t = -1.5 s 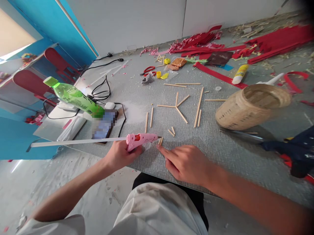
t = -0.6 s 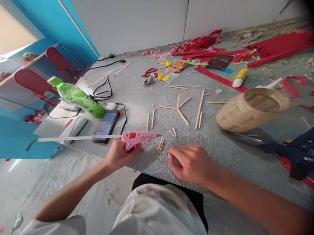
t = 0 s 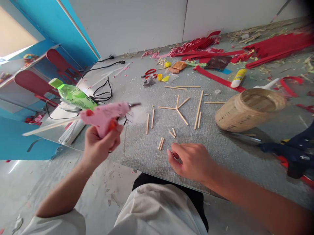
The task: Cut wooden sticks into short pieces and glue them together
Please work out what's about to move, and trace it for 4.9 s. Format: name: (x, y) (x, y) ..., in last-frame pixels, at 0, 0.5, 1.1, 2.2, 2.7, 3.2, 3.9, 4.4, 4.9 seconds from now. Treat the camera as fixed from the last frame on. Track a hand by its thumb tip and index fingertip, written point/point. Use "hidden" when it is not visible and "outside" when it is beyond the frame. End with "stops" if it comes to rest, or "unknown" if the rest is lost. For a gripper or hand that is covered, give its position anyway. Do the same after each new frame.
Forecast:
pink hot glue gun: (104, 116) (132, 127) (148, 129) (151, 132) (152, 131) stops
left hand: (121, 125)/(114, 133) (145, 135)/(138, 145) (160, 144)/(147, 144) (162, 144)/(150, 143) (160, 142)/(151, 143) (159, 142)/(151, 144) stops
right hand: (171, 151)/(177, 159) (169, 147)/(170, 143) (167, 154)/(162, 146) (170, 152)/(163, 145) (170, 152)/(164, 144) stops

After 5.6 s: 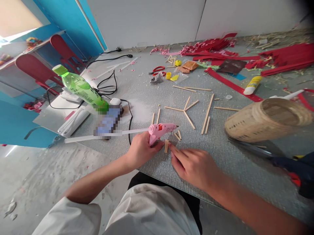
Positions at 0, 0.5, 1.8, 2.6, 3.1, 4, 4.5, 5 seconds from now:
pink hot glue gun: (159, 131) (160, 131) (160, 131) (160, 131) (160, 132) (186, 140) (210, 163) (151, 124)
left hand: (162, 143)/(153, 144) (161, 142)/(154, 143) (161, 143)/(154, 144) (161, 143)/(154, 144) (161, 143)/(152, 146) (171, 158)/(169, 131) (144, 168)/(154, 155) (151, 139)/(153, 134)
right hand: (174, 153)/(168, 145) (174, 153)/(167, 144) (174, 153)/(168, 144) (173, 153)/(168, 144) (174, 153)/(169, 145) (159, 151)/(156, 137) (187, 166)/(179, 154) (145, 160)/(145, 148)

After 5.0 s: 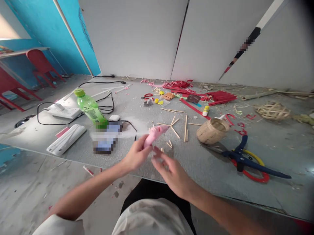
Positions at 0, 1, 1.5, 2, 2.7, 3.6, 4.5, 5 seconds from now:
pink hot glue gun: (154, 135) (141, 155) (140, 156) (142, 155) (144, 154) (142, 156) stops
left hand: (155, 146)/(154, 143) (144, 160)/(137, 167) (141, 161)/(133, 171) (143, 161)/(139, 167) (145, 161)/(139, 170) (143, 163)/(138, 167) unknown
right hand: (154, 161)/(150, 154) (169, 159)/(170, 148) (167, 156)/(167, 141) (165, 156)/(167, 141) stops

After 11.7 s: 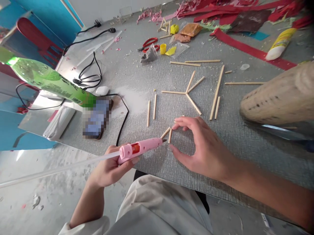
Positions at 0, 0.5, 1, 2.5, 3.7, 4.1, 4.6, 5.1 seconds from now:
pink hot glue gun: (138, 149) (139, 150) (141, 151) (123, 162) stops
left hand: (135, 158)/(125, 167) (137, 159)/(128, 167) (136, 160)/(133, 164) (159, 138)/(170, 126) (164, 134)/(184, 106) (163, 134)/(184, 105) (168, 137)/(188, 108) (166, 135)/(184, 108)

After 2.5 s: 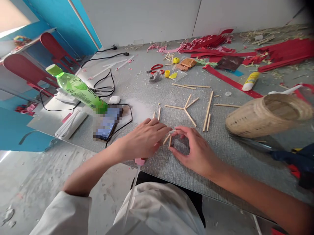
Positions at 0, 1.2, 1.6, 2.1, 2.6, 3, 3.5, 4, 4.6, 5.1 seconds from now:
short wooden stick: (166, 139) (170, 139) (170, 139) (171, 140) (170, 141) (171, 141) (170, 142) (170, 143) (172, 142) (175, 142)
short wooden stick: (170, 141) (173, 140) (173, 141) (173, 141) (173, 141) (173, 141) (172, 142) (172, 143) (174, 143) (176, 144)
left hand: (162, 144)/(172, 134) (166, 140)/(183, 118) (166, 140)/(184, 118) (169, 143)/(186, 120) (168, 141)/(183, 120) (167, 140)/(183, 119) (168, 139)/(180, 117) (168, 138)/(176, 117) (167, 139)/(172, 117) (171, 145)/(177, 126)
right hand: (172, 146)/(174, 130) (175, 146)/(177, 132) (174, 146)/(179, 130) (173, 146)/(179, 132) (175, 146)/(177, 134) (175, 143)/(173, 132) (173, 146)/(174, 130) (174, 145)/(173, 129) (173, 147)/(177, 135) (182, 148)/(184, 137)

